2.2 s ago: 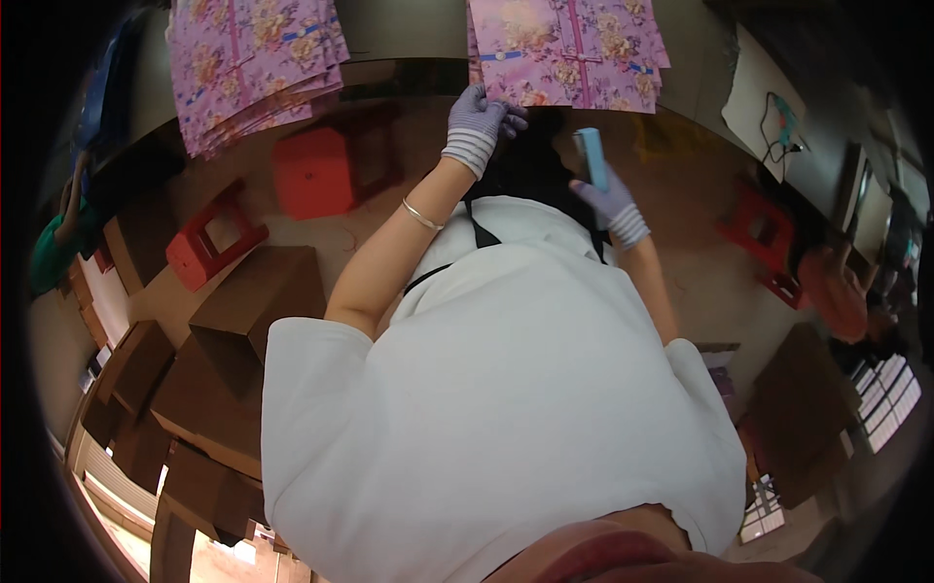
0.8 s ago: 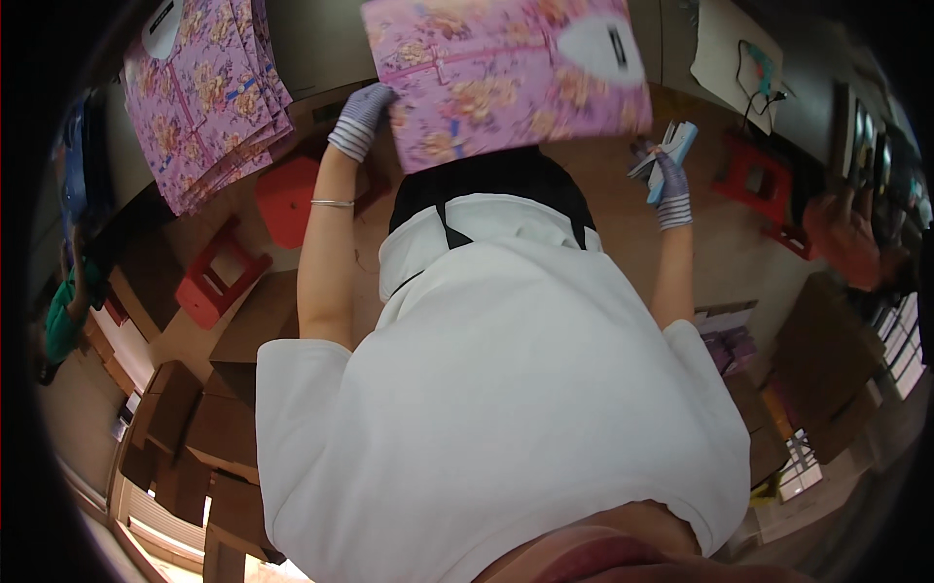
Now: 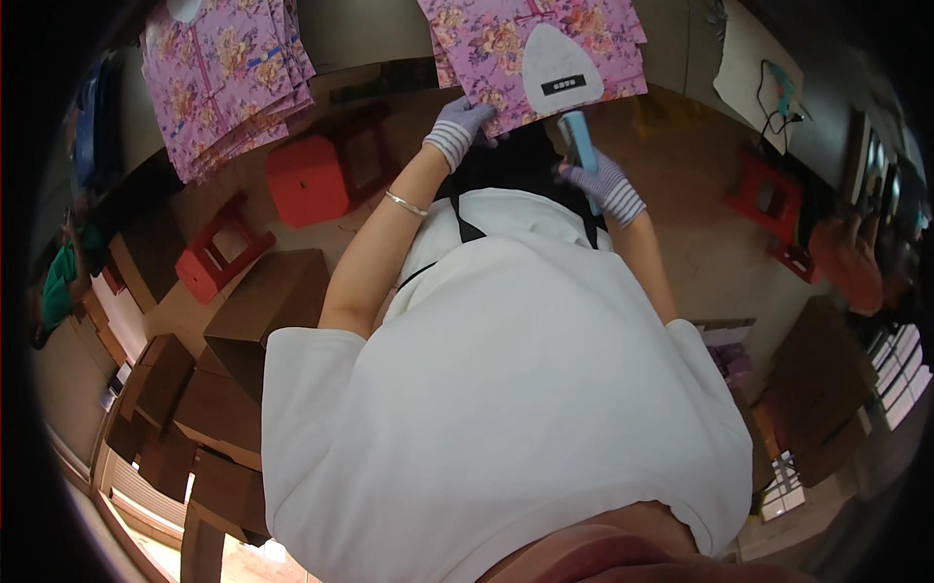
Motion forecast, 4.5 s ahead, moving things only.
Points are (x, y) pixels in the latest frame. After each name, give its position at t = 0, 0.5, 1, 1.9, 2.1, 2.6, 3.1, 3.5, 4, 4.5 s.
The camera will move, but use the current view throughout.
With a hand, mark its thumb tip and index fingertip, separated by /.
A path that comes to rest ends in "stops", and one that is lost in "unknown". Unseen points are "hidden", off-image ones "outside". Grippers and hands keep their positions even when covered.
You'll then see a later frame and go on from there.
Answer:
light blue stapler: (581, 149) (555, 133) (649, 113) (653, 176) (639, 170) (629, 162) (558, 114) (594, 100) (601, 158) (628, 124)
pink floral paper shirt: (531, 36) (555, 37) (536, 34) outside stops
pink floral paper shirt: (216, 70) (216, 70) (216, 70) (217, 75) (217, 74) outside outside outside outside (565, 17)
left hand: (495, 107)/(497, 106) (522, 115)/(528, 100) (476, 122)/(484, 107) (197, 137)/(174, 156) (191, 159)/(182, 170) (406, 96)/(412, 76) (501, 83)/(503, 78) (478, 84)/(485, 68) (474, 73)/(489, 60) (445, 39)/(474, 48)
right hand: (560, 167)/(562, 157) (535, 155)/(544, 145) (623, 122)/(628, 128) (640, 189)/(647, 193) (627, 185)/(635, 187) (608, 196)/(621, 168) (534, 138)/(536, 138) (569, 119)/(571, 129) (593, 177)/(601, 164) (614, 128)/(604, 122)

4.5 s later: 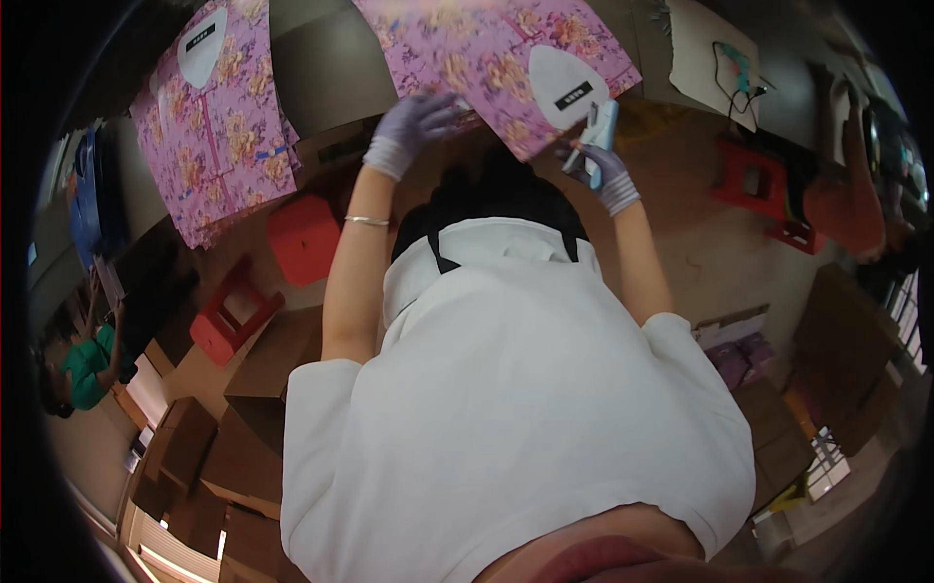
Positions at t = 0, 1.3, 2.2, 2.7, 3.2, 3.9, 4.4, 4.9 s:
light blue stapler: (597, 140) (536, 146) (662, 141) (639, 154) (615, 162) (520, 146) (551, 132) (554, 138)
pink floral paper shirt: (521, 51) (541, 57) (482, 44) (482, 44) hidden hidden hidden hidden
pink floral paper shirt: (212, 128) (212, 128) (212, 128) (222, 141) (482, 58) (511, 62) (455, 67) (456, 36)
left hand: (416, 90)/(444, 94) (509, 132)/(507, 139) (264, 153)/(256, 159) (196, 225)/(189, 230) (425, 128)/(422, 124) (478, 138)/(478, 126) (493, 126)/(507, 122) (552, 183)/(557, 159)
right hand: (585, 147)/(576, 143) (519, 173)/(532, 183) (636, 149)/(637, 156) (618, 169)/(620, 170) (590, 180)/(592, 173) (507, 172)/(518, 178) (530, 148)/(539, 162) (552, 153)/(557, 145)

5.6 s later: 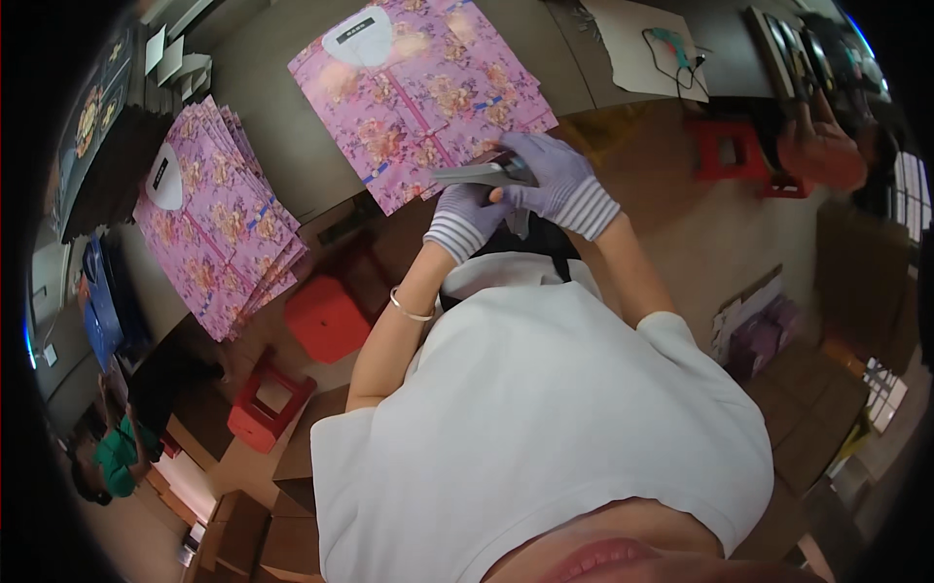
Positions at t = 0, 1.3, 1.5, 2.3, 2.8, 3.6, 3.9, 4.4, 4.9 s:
light blue stapler: (487, 175) (535, 114) (542, 112) (546, 119) (587, 124) (570, 172) (552, 196) (494, 235) (573, 162)
pink floral paper shirt: (406, 99) (406, 99) (406, 99) (406, 99) (406, 99) (406, 99) (406, 99) (406, 99) (429, 120)
strip of staples: hidden hidden (586, 19) (529, 115) hidden hidden hidden hidden hidden
left hand: (509, 197)/(505, 186) (503, 131)/(497, 127) (508, 126)/(502, 120) (525, 135)/(514, 124) (533, 145)/(528, 135) (597, 199)/(580, 184) (576, 223)/(565, 208) (472, 213)/(467, 232) (380, 194)/(368, 197)
right hand: (498, 192)/(509, 147) (597, 38)/(595, 35) (596, 24)/(588, 16) (555, 113)/(539, 89) (644, 108)/(632, 88) (546, 116)/(550, 128) (531, 143)/(540, 155) (509, 261)/(497, 240) (570, 187)/(555, 168)

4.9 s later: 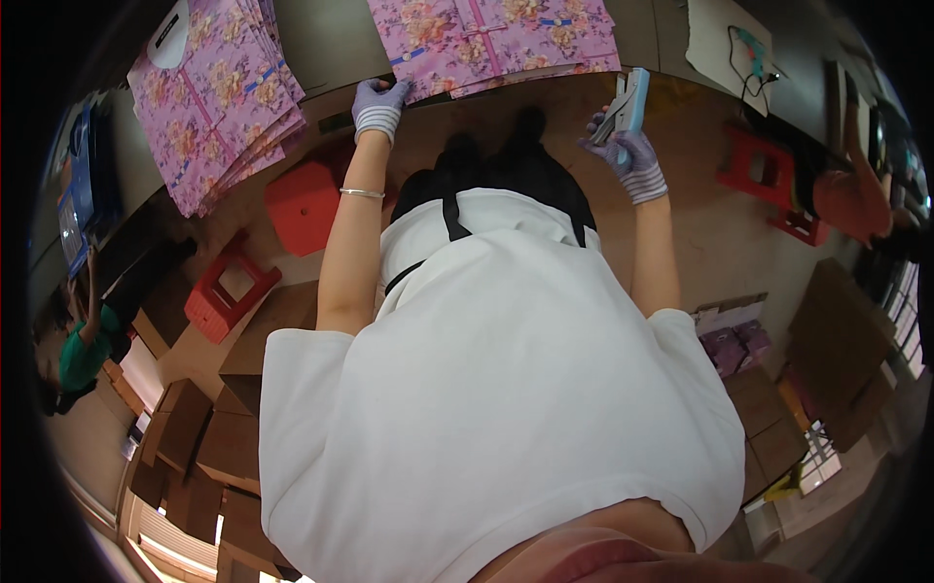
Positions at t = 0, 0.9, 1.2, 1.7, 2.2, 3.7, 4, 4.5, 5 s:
light blue stapler: (628, 111) (577, 92) (564, 89) (664, 156) (566, 119) (607, 102) (648, 104) (659, 140) (646, 161)
pink floral paper shirt: (483, 20) (473, 30) (473, 33) (514, 77) (517, 43) (500, 49) (518, 12) (528, 12) (528, 12)
pink floral paper shirt: (204, 105) (204, 105) (204, 105) (204, 105) (204, 105) (204, 105) (204, 105) (236, 116) (431, 31)
left hand: (404, 83)/(389, 83) (396, 107)/(402, 98) (449, 105)/(460, 92) (402, 81)/(408, 84) (481, 97)/(489, 97) (460, 108)/(461, 108) (476, 95)/(471, 100) (218, 192)/(203, 206) (345, 144)/(335, 128)
right hand: (617, 134)/(605, 110) (562, 115)/(565, 104) (542, 116)/(549, 118) (650, 162)/(642, 150) (556, 132)/(551, 129) (589, 115)/(599, 127) (633, 116)/(637, 125) (642, 155)/(647, 157) (625, 173)/(630, 170)

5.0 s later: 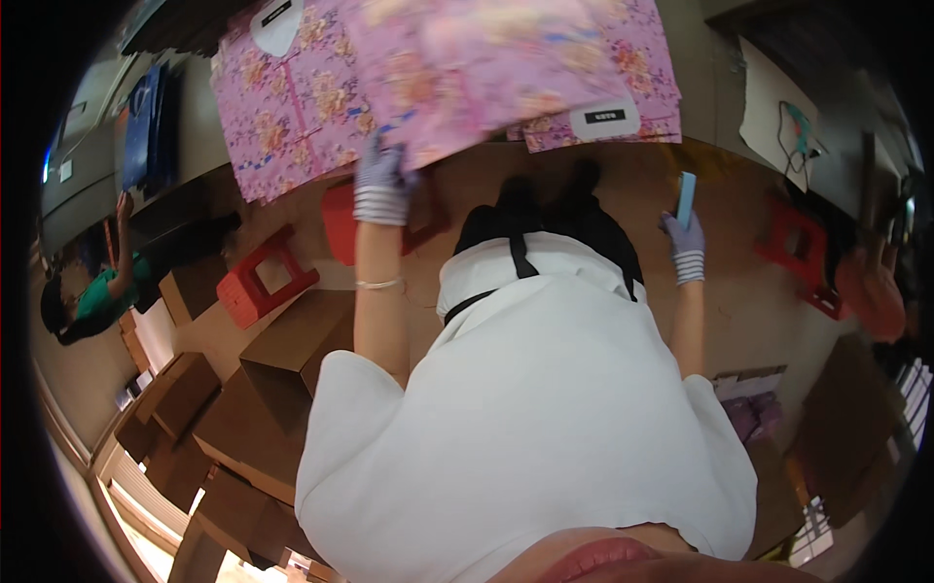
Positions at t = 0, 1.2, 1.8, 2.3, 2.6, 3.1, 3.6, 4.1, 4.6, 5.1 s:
light blue stapler: (686, 203) (573, 119) (583, 148) (662, 161) (684, 129) (664, 112) (708, 188) (653, 178) (604, 179) (580, 155)
pink floral paper shirt: (489, 51) (559, 12) (567, 34) (574, 46) (574, 46) (578, 49) (545, 67) (559, 69) (577, 68) (577, 68)
pink floral paper shirt: hidden (323, 112) (277, 80) (274, 72) stops
left hand: (394, 143)/(387, 126) (360, 68)/(307, 58) (288, 18)/(267, 11) (470, 107)/(468, 113) (526, 133)/(534, 146) (515, 130)/(524, 137) (503, 119)/(507, 114) (436, 65)/(481, 64) (543, 121)/(539, 124) (537, 121)/(533, 126)
right hand: (665, 213)/(670, 212) (559, 134)/(565, 147) (569, 162)/(570, 166) (644, 169)/(644, 172) (665, 132)/(665, 135) (648, 128)/(654, 139) (684, 190)/(679, 187) (646, 174)/(638, 172) (590, 201)/(593, 197) (573, 172)/(581, 179)

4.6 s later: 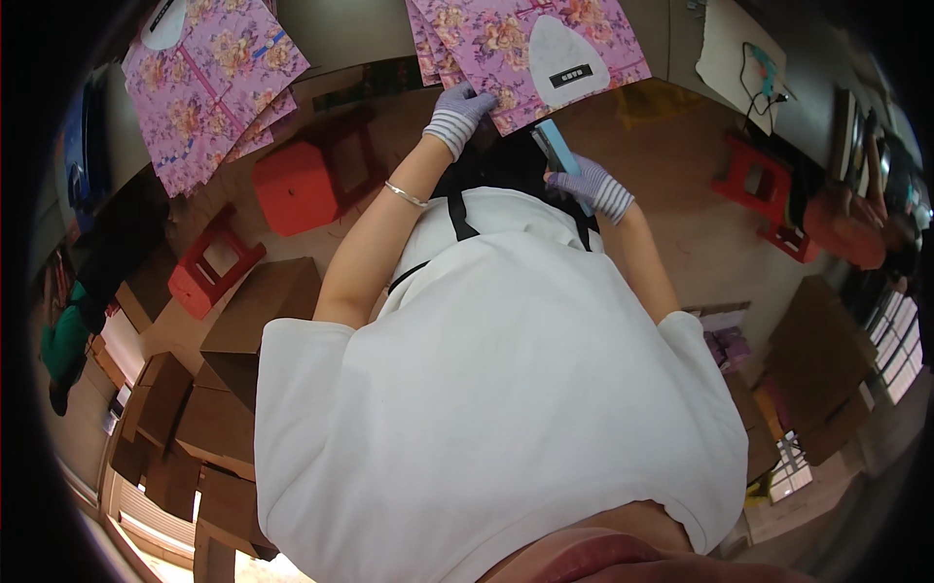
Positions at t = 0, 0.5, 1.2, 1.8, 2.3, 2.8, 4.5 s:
light blue stapler: (559, 153) (534, 130) (671, 104) (652, 127) (645, 156) (535, 121) (574, 130)
pink floral paper shirt: (534, 36) (534, 38) outside outside hidden hidden hidden
pink floral paper shirt: (206, 85) (206, 85) (206, 85) (218, 78) (475, 3) (536, 18) (528, 43)
left hand: (495, 95)/(491, 97) (490, 97)/(485, 100) (386, 55)/(380, 56) (223, 151)/(217, 159) (404, 89)/(410, 78) (478, 85)/(478, 78) (505, 106)/(506, 105)
right hand: (544, 177)/(548, 171) (527, 149)/(535, 153) (648, 111)/(650, 119) (634, 136)/(636, 137) (621, 161)/(621, 159) (519, 133)/(520, 135) (567, 125)/(557, 126)

